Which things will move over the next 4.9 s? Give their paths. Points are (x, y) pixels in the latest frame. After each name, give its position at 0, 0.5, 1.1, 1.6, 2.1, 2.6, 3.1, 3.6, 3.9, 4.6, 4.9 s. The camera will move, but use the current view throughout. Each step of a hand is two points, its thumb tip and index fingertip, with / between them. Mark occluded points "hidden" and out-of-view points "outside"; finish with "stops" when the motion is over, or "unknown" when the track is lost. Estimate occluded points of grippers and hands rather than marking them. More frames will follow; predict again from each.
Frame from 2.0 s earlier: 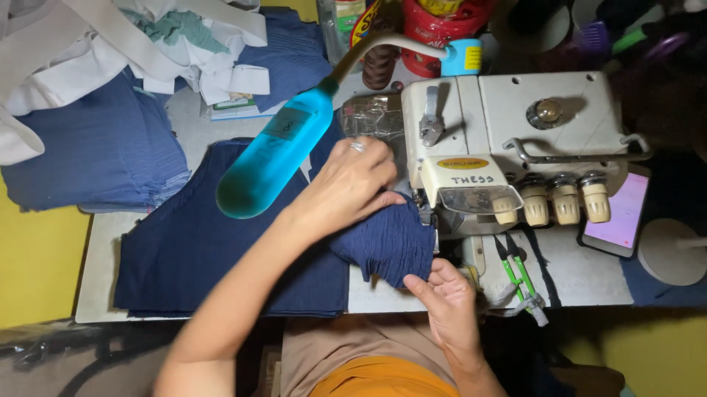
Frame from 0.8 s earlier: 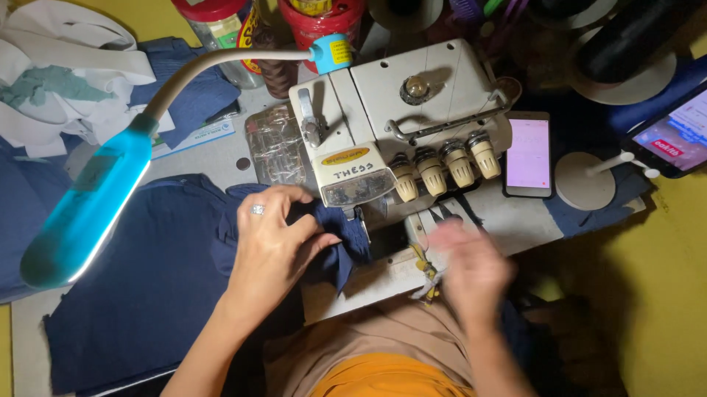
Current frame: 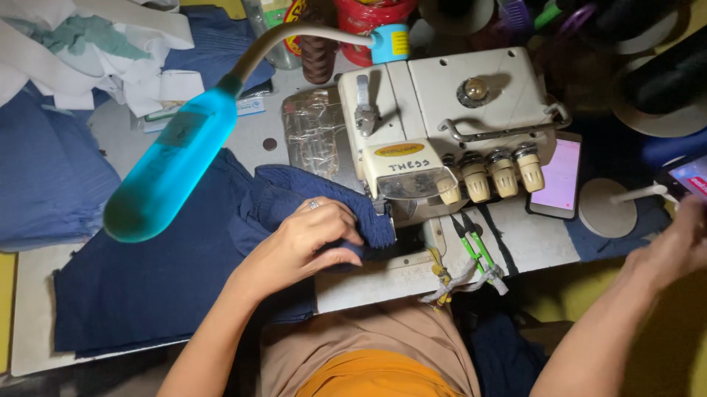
navy fabric garment piece: (304, 201) (303, 210) (328, 229) (329, 229) (329, 237) (311, 226) (317, 220) (304, 180) (316, 168) (306, 201) (296, 206)
green thread snips: (473, 241) (473, 241) (473, 241) (473, 241) (473, 241) (473, 241) (473, 241) (473, 241) (469, 249) (398, 251) (362, 213)
left hand: (360, 264)/(356, 245) (380, 251)/(362, 244) (353, 192)/(341, 192) (358, 197)/(342, 199) (352, 206)/(327, 211) (356, 241)/(354, 210) (371, 250)/(365, 235) (360, 216)/(341, 184) (348, 179)/(338, 137) (296, 215)/(288, 200) (293, 224)/(279, 193)
right hand: (689, 200)/(705, 198) (392, 251)/(400, 239) (413, 254)/(387, 256) (378, 274)/(382, 265) (378, 280)/(381, 281) (388, 285)/(384, 301) (396, 281)/(387, 301) (394, 231)/(394, 259) (454, 260)/(470, 242) (378, 277)/(403, 237) (361, 230)/(364, 207)

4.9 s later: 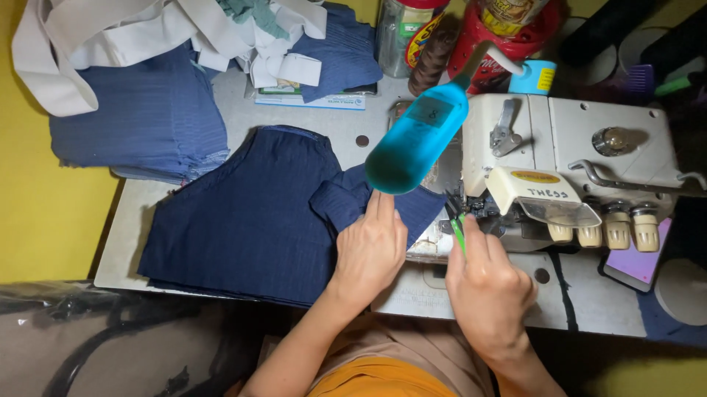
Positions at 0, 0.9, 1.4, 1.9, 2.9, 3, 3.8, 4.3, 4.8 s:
navy fabric garment piece: (376, 203) (405, 266) (437, 327) (449, 335) (274, 224) (271, 225) (241, 207) stops
green thread snips: (457, 224) (543, 279) stops
left hand: (396, 217)/(390, 185) (462, 340)/(480, 335) outside/(305, 334) (246, 330)/(267, 313) (147, 287)/(168, 261) (145, 286)/(164, 260) unknown
right hand: (459, 239)/(469, 218) (470, 344)/(517, 301) (585, 289)/(584, 281) (587, 340)/(585, 301) (383, 302)/(364, 296) (382, 305)/(364, 299) (562, 377)/(561, 375) outside/(536, 395) outside

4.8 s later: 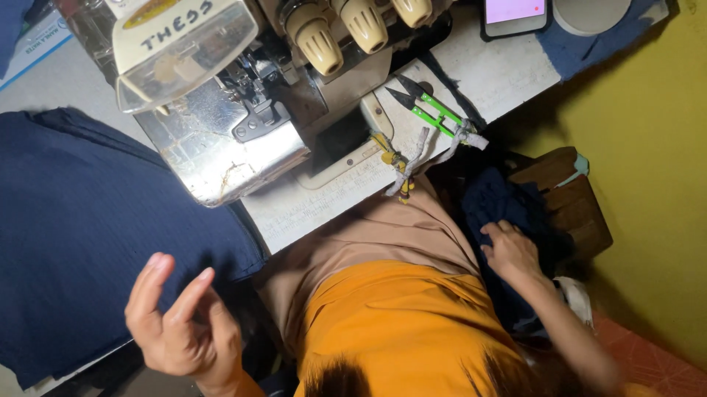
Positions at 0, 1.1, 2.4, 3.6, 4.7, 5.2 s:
navy fabric garment piece: (514, 237) (443, 232) (110, 245) (240, 209) (197, 150) (179, 139)
left hand: (194, 278)/(205, 273) (437, 276)/(420, 236) outside (228, 182)/(188, 127) (131, 22)/outside (50, 101)/(63, 132)
right hand: (486, 244)/(486, 235) (447, 220)/(446, 220) (308, 271)/(316, 270) (345, 273)/(361, 276) (313, 189)/(315, 193) (311, 183)/(313, 181)

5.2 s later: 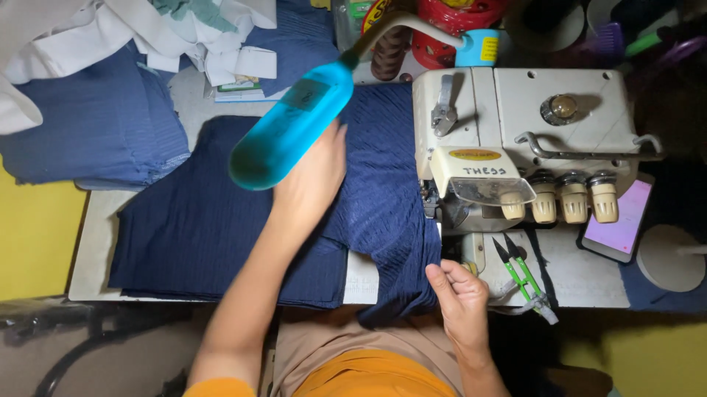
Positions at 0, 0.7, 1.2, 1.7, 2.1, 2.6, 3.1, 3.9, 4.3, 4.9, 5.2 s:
navy fabric garment piece: (381, 198) (374, 202) (378, 208) (361, 185) (362, 179) (353, 188) (350, 212) (366, 218) (297, 197) (354, 216) (338, 218)
left hand: (354, 149)/(338, 163) (376, 234)/(361, 239) (390, 181)/(385, 139) (411, 218)/(408, 176) (402, 169)/(412, 132) (362, 157)/(354, 156) (409, 260)/(418, 223) (406, 203)/(386, 183) (149, 115)/(135, 111) (365, 241)/(395, 218) (417, 250)/(389, 240)
right hand: (430, 271)/(431, 271) (424, 313)/(446, 279) (416, 302)/(425, 277) (415, 262)/(423, 235) (414, 252)/(419, 225) (377, 252)/(386, 227) (420, 288)/(420, 284) (418, 261)/(413, 257) (414, 263)/(423, 283) (421, 271)/(422, 260) (427, 268)/(428, 255)

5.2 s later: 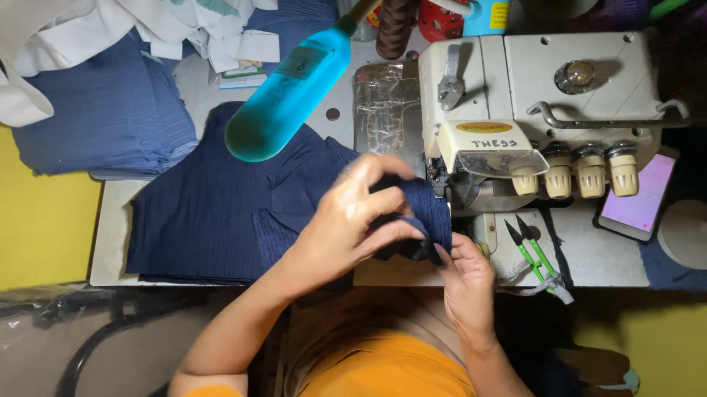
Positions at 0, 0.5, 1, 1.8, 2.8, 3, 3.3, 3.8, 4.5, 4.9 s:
navy fabric garment piece: (342, 198) (361, 223) (363, 221) (345, 203) (341, 183) (339, 164) (327, 164) (321, 169) (294, 184) (208, 159)
green thread snips: (528, 247) (528, 247) (528, 247) (528, 247) (528, 247) (528, 247) (525, 253) (517, 246) (447, 234) (549, 257)
left hand: (423, 227)/(394, 218) (437, 195)/(421, 188) (441, 190)/(418, 181) (422, 183)/(417, 190) (422, 213)/(412, 175) (420, 191)/(409, 153) (407, 144)/(414, 104) (341, 134)/(330, 155) (327, 153)/(324, 146) (106, 194)/(107, 189)
right hand: (435, 248)/(436, 236) (468, 244)/(436, 233) (435, 251)/(432, 237) (417, 269)/(438, 241) (436, 235)/(435, 214) (445, 234)/(439, 215) (513, 261)/(520, 244) (522, 256)/(520, 245) (438, 248)/(447, 237) (538, 261)/(557, 251)

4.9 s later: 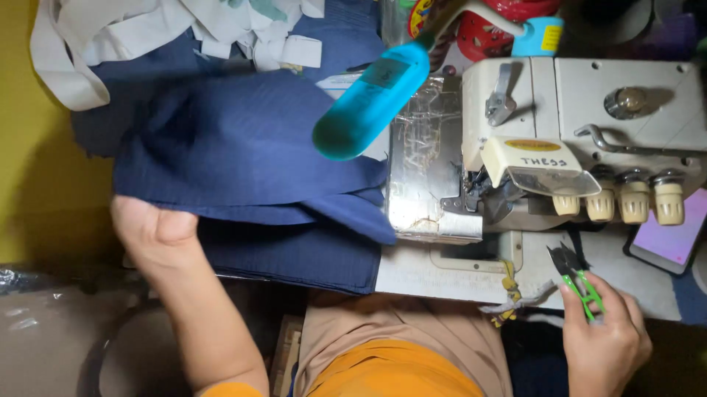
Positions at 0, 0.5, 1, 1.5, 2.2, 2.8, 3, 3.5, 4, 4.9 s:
navy fabric garment piece: (254, 154) (275, 183) (320, 220) (419, 255) (428, 252) (424, 220) (426, 208) (429, 193) (422, 192) (421, 190)
green thread snips: (577, 280) (557, 269) stops
left hand: (160, 180)/(162, 175) (373, 190)/(358, 159) (438, 314)/(447, 312) (435, 176)/(438, 176) (462, 230)/(462, 199) (455, 155)/(452, 122) (452, 132)/(450, 99) (426, 56)/(414, 46) (433, 244)/(424, 204) (451, 152)/(434, 99)
right hand: (567, 283)/(587, 274) (539, 274)/(562, 265) (404, 338)/(411, 260) (447, 285)/(439, 263) (452, 292)/(437, 280) (454, 290)/(437, 279) (464, 278)/(451, 278) (476, 261)/(460, 243) (464, 295)/(449, 285) (454, 282)/(462, 259)

